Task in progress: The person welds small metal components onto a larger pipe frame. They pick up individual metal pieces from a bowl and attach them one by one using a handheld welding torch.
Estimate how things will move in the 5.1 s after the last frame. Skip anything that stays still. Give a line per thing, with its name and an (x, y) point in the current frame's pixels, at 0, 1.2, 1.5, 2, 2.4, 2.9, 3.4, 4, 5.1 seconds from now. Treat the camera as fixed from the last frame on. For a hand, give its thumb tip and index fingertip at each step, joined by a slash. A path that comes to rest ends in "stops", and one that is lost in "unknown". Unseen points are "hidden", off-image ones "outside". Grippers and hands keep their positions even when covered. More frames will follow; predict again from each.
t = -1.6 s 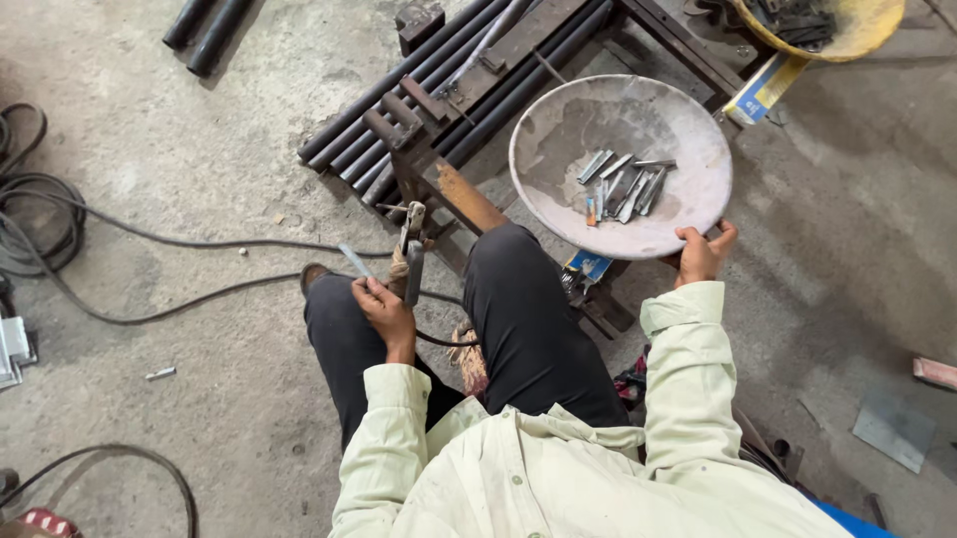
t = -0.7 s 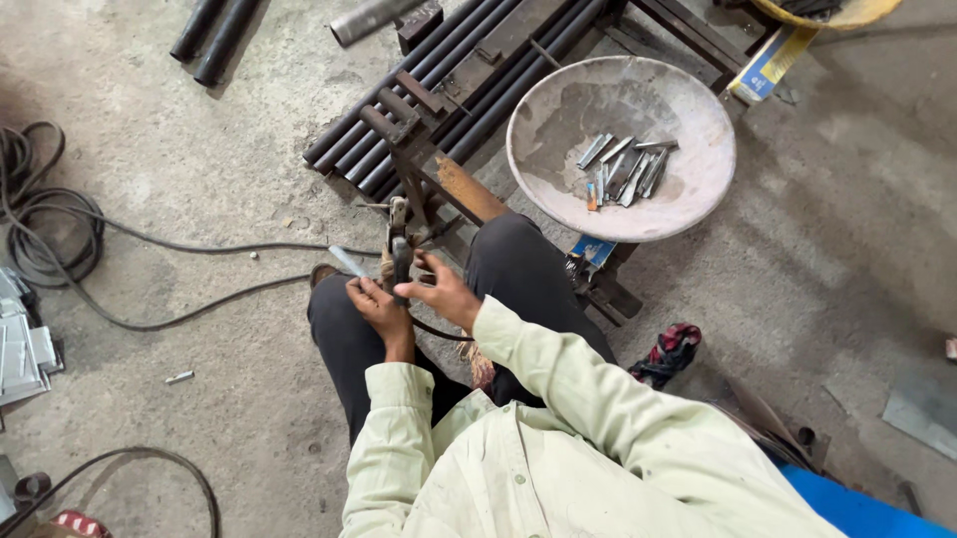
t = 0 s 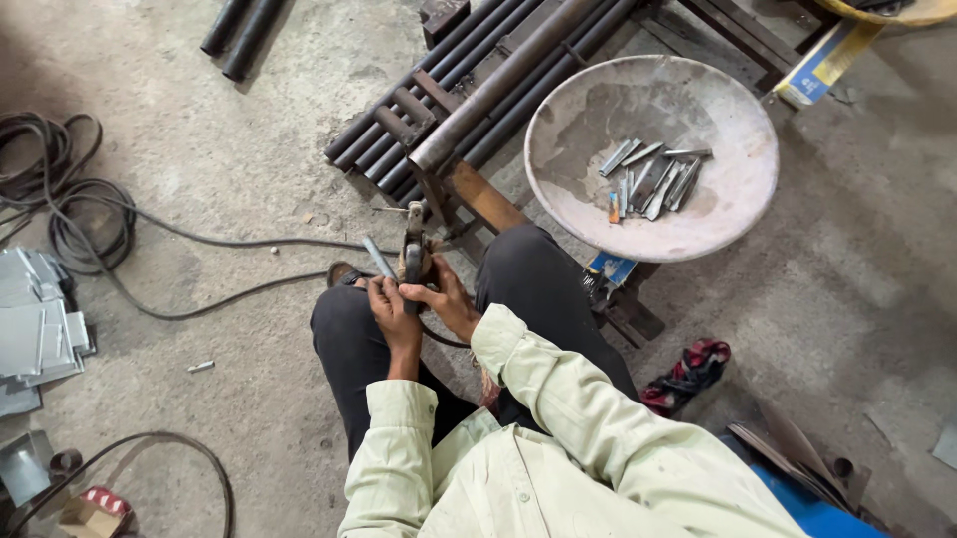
welding electrode holder: (414, 254) (468, 219) (456, 199) (440, 183) (428, 184) (427, 184) (420, 186) stops
small silver metal strip: (380, 260) (428, 178) (423, 183) (413, 173) (415, 172) (414, 172) (419, 171) stops
left hand: (386, 280)/(392, 282) (438, 197)/(445, 198) (435, 197)/(445, 197) (423, 190)/(433, 190) stops
right hand: (406, 289)/(408, 260) (479, 234)/(459, 224) (449, 189)/(461, 173) (423, 208)/(459, 176) (413, 216)/(449, 176) (412, 216)/(443, 172) (409, 225)/(435, 171) stops

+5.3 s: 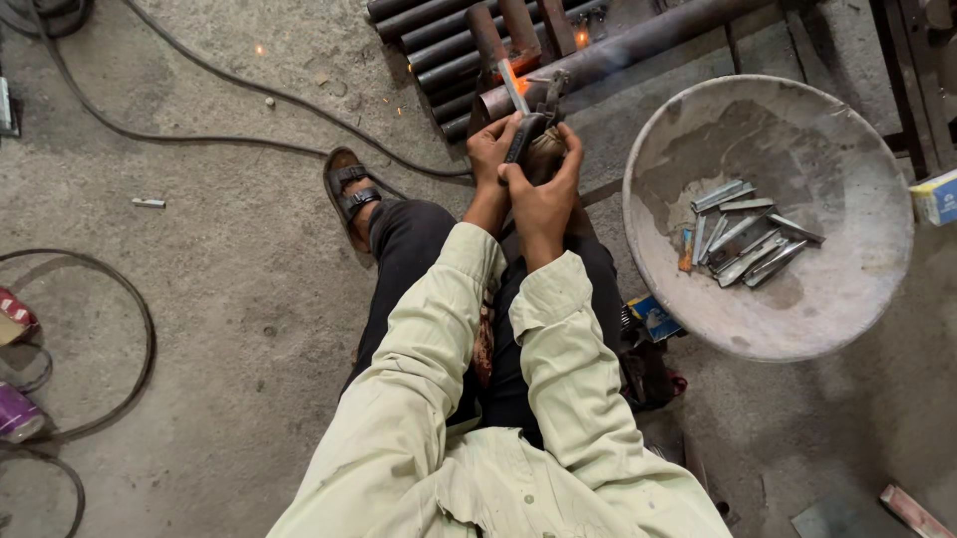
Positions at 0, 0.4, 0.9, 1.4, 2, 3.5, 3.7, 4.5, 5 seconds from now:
left hand: (516, 114)/(518, 112) (515, 113)/(517, 111) (513, 114)/(520, 115) (517, 114)/(524, 115) (514, 107)/(522, 107) (491, 106)/(505, 125) (459, 92)/(476, 112) (372, 66)/(399, 86) (374, 63)/(396, 86)

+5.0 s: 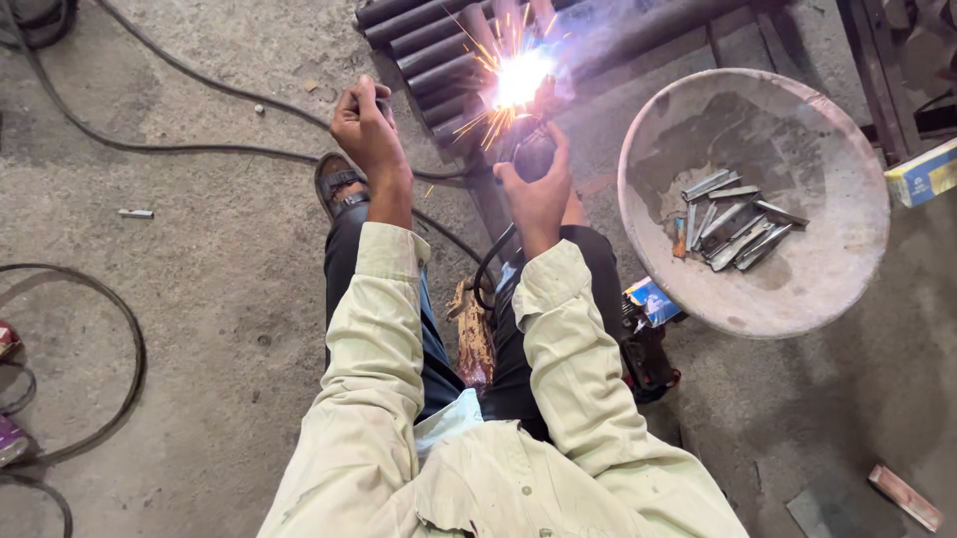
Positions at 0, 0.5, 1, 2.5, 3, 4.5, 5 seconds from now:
welding electrode holder: (531, 143) (527, 141) (550, 131) (505, 140) stops
right hand: (500, 164)/(549, 120) (498, 165)/(544, 121) (511, 151)/(577, 117) (480, 181)/(512, 127) (483, 180)/(513, 124) (479, 183)/(515, 128) (485, 178)/(514, 123)

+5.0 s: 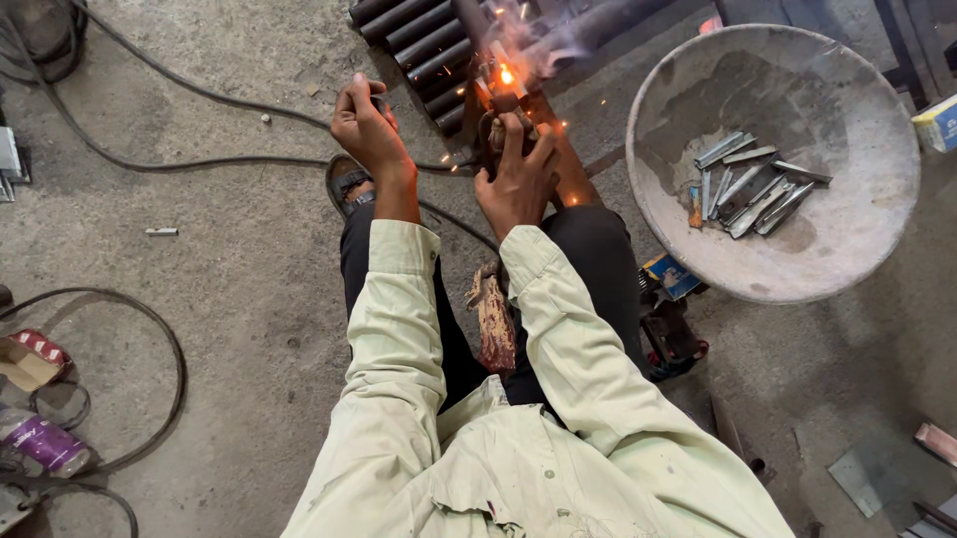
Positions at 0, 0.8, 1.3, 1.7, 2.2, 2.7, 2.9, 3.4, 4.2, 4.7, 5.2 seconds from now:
welding electrode holder: (502, 129) (503, 128) (500, 123) (551, 106) (537, 148) (571, 152) (576, 144) (604, 163) (595, 168) (606, 158) (600, 161)
small silver metal strip: hidden hidden hidden hidden hidden hidden hidden (771, 223) (807, 193) (417, 186) (460, 213)
left hand: (353, 77)/(382, 94) (352, 73)/(376, 88) (350, 72)/(374, 89) (370, 63)/(394, 82) (665, 271)/(664, 277) (768, 208)/(797, 175) (751, 187)/(774, 168) (755, 203)/(758, 196) (789, 226)/(796, 212) (450, 193)/(431, 176) (469, 211)/(458, 198)
right hand: (487, 174)/(510, 115) (487, 172)/(510, 114) (479, 165)/(508, 108) (545, 133)/(571, 102) (561, 176)/(515, 170) (607, 188)/(566, 178) (621, 184)/(582, 172) (623, 169)/(589, 150) (625, 168)/(601, 145) (610, 163)/(596, 138) (607, 166)/(587, 150)

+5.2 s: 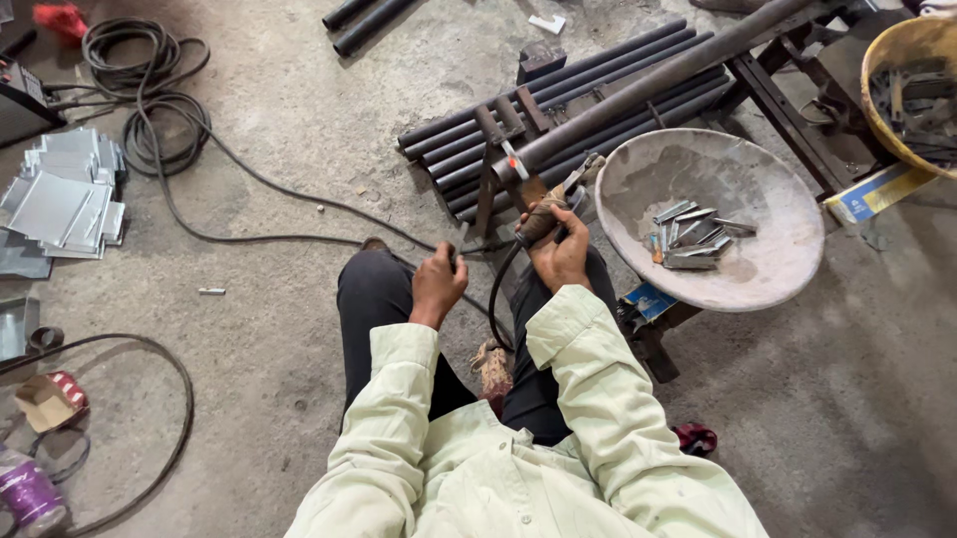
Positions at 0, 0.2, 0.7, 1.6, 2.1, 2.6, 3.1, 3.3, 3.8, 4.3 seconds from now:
small silver metal strip: (453, 260) (472, 243) (480, 250) (478, 240) (476, 245) (479, 239) (488, 242) (489, 240) (489, 238) (455, 225)
left hand: (460, 258)/(453, 250) (471, 259)/(462, 251) (477, 266)/(469, 261) (476, 260)/(468, 249) (475, 262)/(464, 251) (473, 267)/(461, 245) (481, 257)/(470, 251) (486, 258)/(476, 258) (479, 246)/(476, 252) (458, 234)/(466, 242)

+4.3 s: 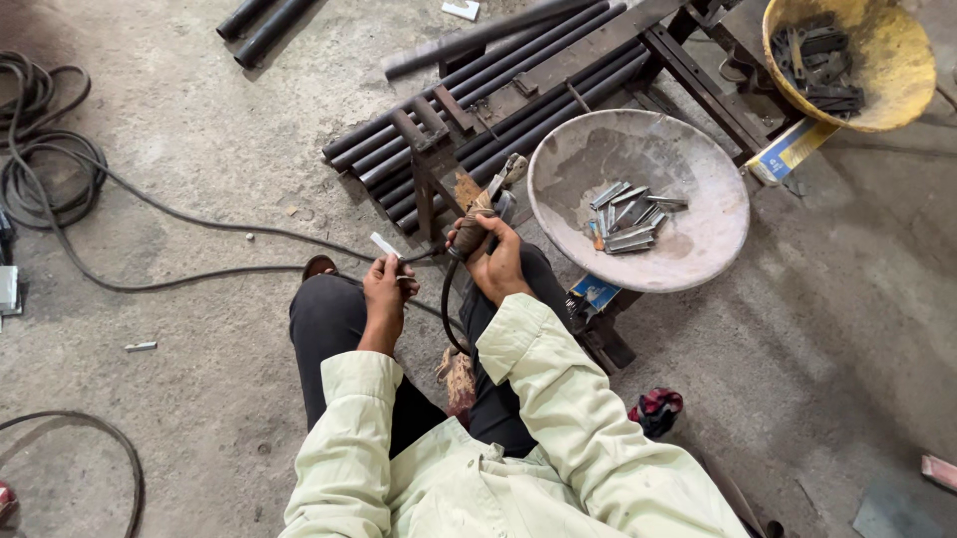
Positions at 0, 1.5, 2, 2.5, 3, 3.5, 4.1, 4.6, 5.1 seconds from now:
welding electrode holder: (480, 218) (467, 207) (457, 185) (454, 193) (439, 195) (434, 200) stops
small silver metal strip: (386, 247) (430, 191) (417, 183) stops
left hand: (391, 256)/(401, 261) (438, 208)/(439, 206) (424, 197)/(431, 199) (425, 199)/(431, 199) (423, 202)/(428, 201) stops
right hand: (485, 218)/(469, 214) (455, 223)/(467, 215) (440, 203)/(470, 195) (434, 214)/(472, 198) (423, 220)/(460, 193) (420, 225)/(452, 191) stops

